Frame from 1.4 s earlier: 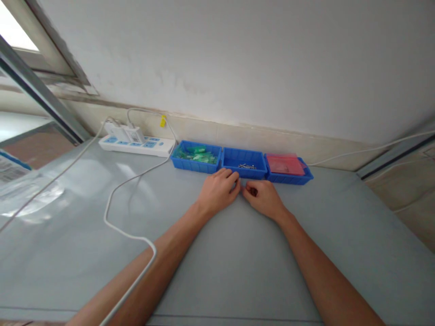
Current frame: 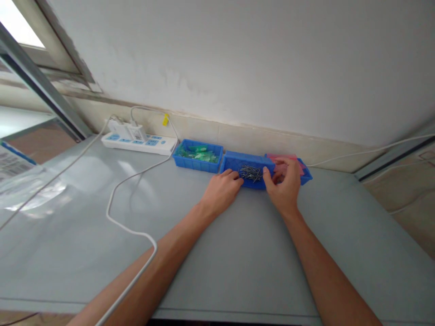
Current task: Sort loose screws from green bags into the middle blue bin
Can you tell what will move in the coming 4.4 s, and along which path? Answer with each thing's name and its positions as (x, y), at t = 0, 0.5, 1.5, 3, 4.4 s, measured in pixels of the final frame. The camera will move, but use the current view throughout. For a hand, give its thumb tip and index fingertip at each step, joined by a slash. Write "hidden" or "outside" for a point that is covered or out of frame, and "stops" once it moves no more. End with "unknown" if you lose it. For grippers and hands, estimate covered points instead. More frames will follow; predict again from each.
blue plastic bin: (247, 170) (248, 172) (248, 173) (245, 161) (248, 157)
pile of loose screws: (251, 173) (250, 183) (254, 195) stops
left hand: (239, 186)/(238, 189) (246, 193)/(244, 193) (252, 206)/(243, 200) (237, 179)/(239, 175) (239, 185)/(249, 173)
right hand: (267, 170)/(274, 161) (258, 183)/(261, 163) (257, 182)/(269, 167) (262, 155)/(261, 155) (270, 194)/(254, 184)

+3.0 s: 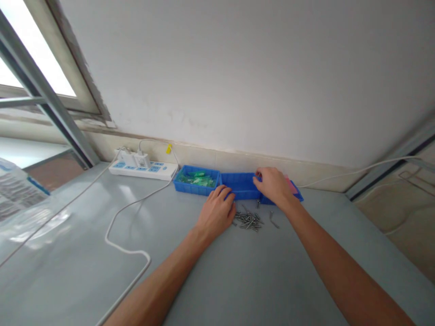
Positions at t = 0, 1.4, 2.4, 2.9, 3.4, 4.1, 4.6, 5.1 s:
blue plastic bin: (196, 181) (196, 181) (196, 181) (197, 182) (197, 173) (238, 199) (199, 189) (194, 181)
bunch of small green bags: (197, 179) (197, 179) (197, 179) (196, 180) (194, 166) (252, 222) (245, 228) (245, 228)
left hand: (234, 203)/(236, 198) (236, 209)/(245, 197) (236, 207)/(243, 197) (185, 189)/(189, 186) (194, 188)/(195, 200) (249, 204)/(231, 181) (198, 183)/(201, 183) (192, 181)/(190, 175)
right hand: (256, 179)/(256, 178) (266, 217)/(251, 207) (265, 210)/(258, 209) (211, 194)/(208, 186) (199, 184)/(206, 186) (251, 204)/(248, 190) (247, 201)/(239, 198) (204, 207)/(202, 203)

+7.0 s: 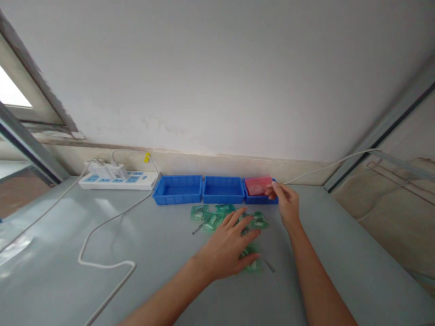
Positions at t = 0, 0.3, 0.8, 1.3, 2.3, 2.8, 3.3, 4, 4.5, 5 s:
blue plastic bin: (262, 192) (262, 192) (264, 192) (290, 197) (262, 187) (268, 187) (264, 189) (268, 190) (270, 192) (266, 193)
bunch of small green bags: (230, 228) (228, 221) (240, 247) stops
stack of pink bags: (258, 186) (258, 186) (260, 186) (282, 192) (195, 222) (191, 227) stops
pink bag with metal parts: hidden hidden hidden hidden hidden (266, 185) (258, 189) (263, 191) (266, 194) (255, 218)
left hand: (259, 259)/(262, 233) (274, 259)/(278, 232) (264, 230)/(265, 214) (257, 225)/(257, 208) (212, 216)/(219, 206) (245, 221)/(249, 212) (255, 226)/(253, 225) (250, 228)/(256, 232) (245, 219)/(248, 212) (219, 201)/(223, 193)
right hand: (273, 183)/(268, 189) (278, 183)/(271, 189) (264, 205)/(271, 186) (292, 206)/(302, 184) (257, 191)/(267, 157) (273, 192)/(284, 180) (277, 199)/(282, 197) (282, 200)/(290, 198) (286, 199)/(290, 179) (281, 217)/(288, 190)

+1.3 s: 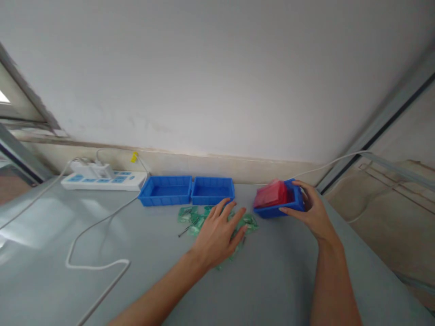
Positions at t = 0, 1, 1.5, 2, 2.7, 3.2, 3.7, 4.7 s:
blue plastic bin: (279, 200) (246, 191) (258, 189) (254, 191) (259, 192) (260, 194) (252, 196) (250, 191)
stack of pink bags: (271, 195) (180, 225) (176, 230) stops
pink bag with metal parts: hidden hidden (256, 187) (249, 191) (253, 193) (255, 196) (239, 222) (226, 232)
left hand: (245, 228)/(245, 211) (197, 220)/(205, 209) (232, 225)/(237, 215) (242, 229)/(242, 228) (237, 231)/(243, 236) (232, 223)/(235, 216) (207, 203)/(212, 195) (213, 200)/(210, 190)
right hand: (280, 209)/(292, 187) (242, 195)/(253, 160) (263, 195)/(275, 182) (268, 201)/(273, 199) (272, 203)/(280, 201) (275, 201)/(281, 181) (266, 222)/(274, 194) (247, 199)/(248, 191)

